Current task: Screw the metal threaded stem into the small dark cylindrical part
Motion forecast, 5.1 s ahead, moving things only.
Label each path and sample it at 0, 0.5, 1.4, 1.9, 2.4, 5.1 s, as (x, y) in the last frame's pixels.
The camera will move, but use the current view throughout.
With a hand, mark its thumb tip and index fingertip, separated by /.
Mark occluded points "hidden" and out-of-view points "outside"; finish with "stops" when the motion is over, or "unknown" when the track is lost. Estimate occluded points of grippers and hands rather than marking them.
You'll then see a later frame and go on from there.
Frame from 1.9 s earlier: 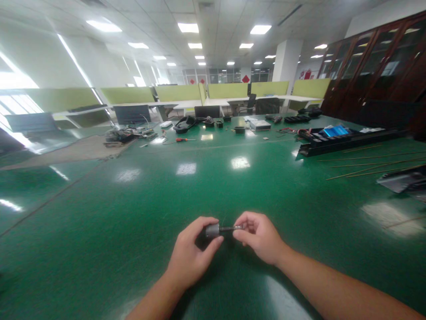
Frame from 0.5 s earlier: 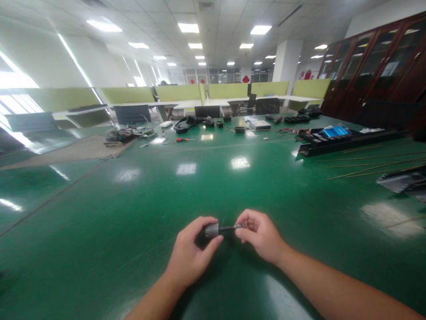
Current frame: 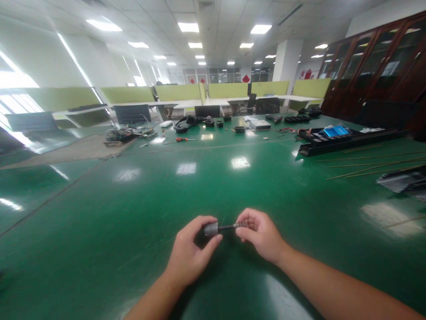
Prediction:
small metal coil spring: (242, 225) (243, 224) (240, 218) (238, 220) (222, 246) hidden
right hand: (237, 231)/(239, 227) (237, 231)/(239, 226) (234, 223)/(237, 221) (233, 225)/(235, 223) (225, 252)/(219, 251) (230, 239)/(229, 240)

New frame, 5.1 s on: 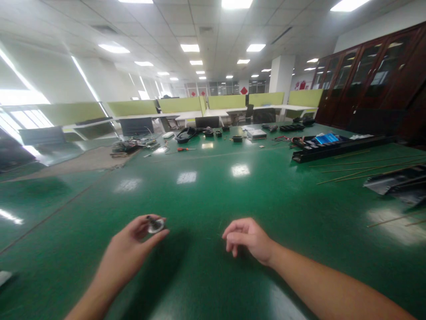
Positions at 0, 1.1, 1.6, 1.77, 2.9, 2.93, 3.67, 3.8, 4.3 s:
dark and silver cylindrical part with stem: (155, 225) (215, 238) stops
left hand: (169, 230)/(160, 223) (219, 246)/(220, 234) (219, 247)/(222, 236) (220, 247)/(222, 237) (219, 246)/(220, 236) (218, 246)/(220, 236) (217, 243)/(219, 235) stops
right hand: (224, 238)/(224, 241) (232, 243)/(226, 236) (231, 246)/(223, 239) (228, 246)/(222, 241) (227, 242)/(223, 240) stops

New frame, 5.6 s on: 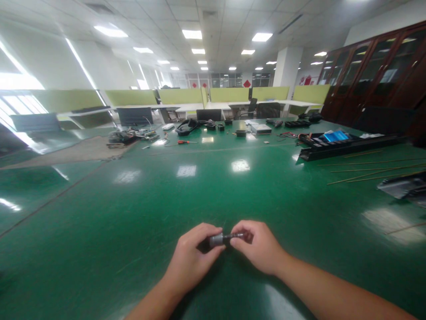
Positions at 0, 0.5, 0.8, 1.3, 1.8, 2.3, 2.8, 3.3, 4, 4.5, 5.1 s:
dark and silver cylindrical part with stem: (218, 239) (218, 239) (218, 239) (217, 237) (216, 237) (216, 238) (215, 237) (213, 235) (213, 235) (212, 235) (210, 232)
small metal coil spring: (235, 236) (236, 236) (236, 235) (237, 234) (239, 233) (239, 232) (240, 231) (242, 230) stops
left hand: (221, 244)/(223, 234) (221, 244)/(222, 234) (220, 244)/(222, 234) (219, 243)/(221, 233) (219, 243)/(221, 232) (219, 243)/(220, 232) (219, 242)/(220, 231) (217, 241)/(218, 229) (217, 240)/(218, 229) (216, 241)/(216, 229) (215, 236)/(212, 225)
right hand: (233, 242)/(232, 240) (233, 241)/(232, 240) (234, 241)/(233, 240) (234, 240)/(234, 239) (236, 239)/(235, 238) (236, 238)/(236, 237) (236, 238)/(236, 236) (236, 237)/(236, 234) stops

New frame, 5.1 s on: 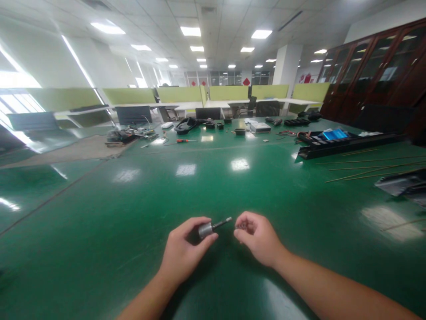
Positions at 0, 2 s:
small metal coil spring: (242, 227) (222, 245)
left hand: (213, 233)/(210, 223) (198, 264)/(200, 233)
right hand: (235, 233)/(236, 230) (221, 254)/(218, 247)

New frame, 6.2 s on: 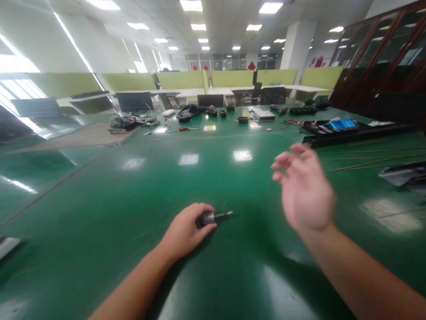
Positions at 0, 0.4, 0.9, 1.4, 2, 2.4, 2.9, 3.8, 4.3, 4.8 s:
dark and silver cylindrical part with stem: (210, 218) (209, 216) (214, 221) (217, 227) (217, 227) (217, 228) (216, 228) (214, 224) stops
small metal coil spring: (220, 216) (221, 214) (226, 220) (229, 226) (230, 226) (229, 226) (229, 227) (227, 222) stops
left hand: (213, 224)/(214, 214) (212, 223)/(214, 213) (215, 228)/(217, 219) (219, 234)/(222, 224) (219, 234)/(221, 223) (219, 234)/(221, 224) (219, 233)/(221, 222) (215, 230)/(219, 219) stops

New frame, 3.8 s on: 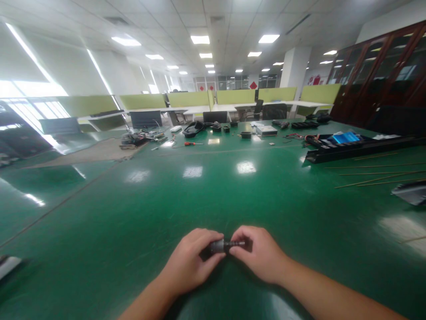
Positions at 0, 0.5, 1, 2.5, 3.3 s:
dark and silver cylindrical part with stem: (219, 245) (218, 244) (216, 243) (212, 240) (211, 238)
small metal coil spring: (233, 244) (233, 242) (233, 241) (239, 237) (241, 236)
left hand: (220, 253)/(224, 240) (218, 251)/(223, 238) (218, 251)/(222, 239) (213, 247)/(217, 234) (212, 246)/(216, 232)
right hand: (233, 250)/(233, 248) (234, 248)/(234, 246) (235, 248)/(234, 245) (236, 242)/(235, 241) (237, 242)/(237, 240)

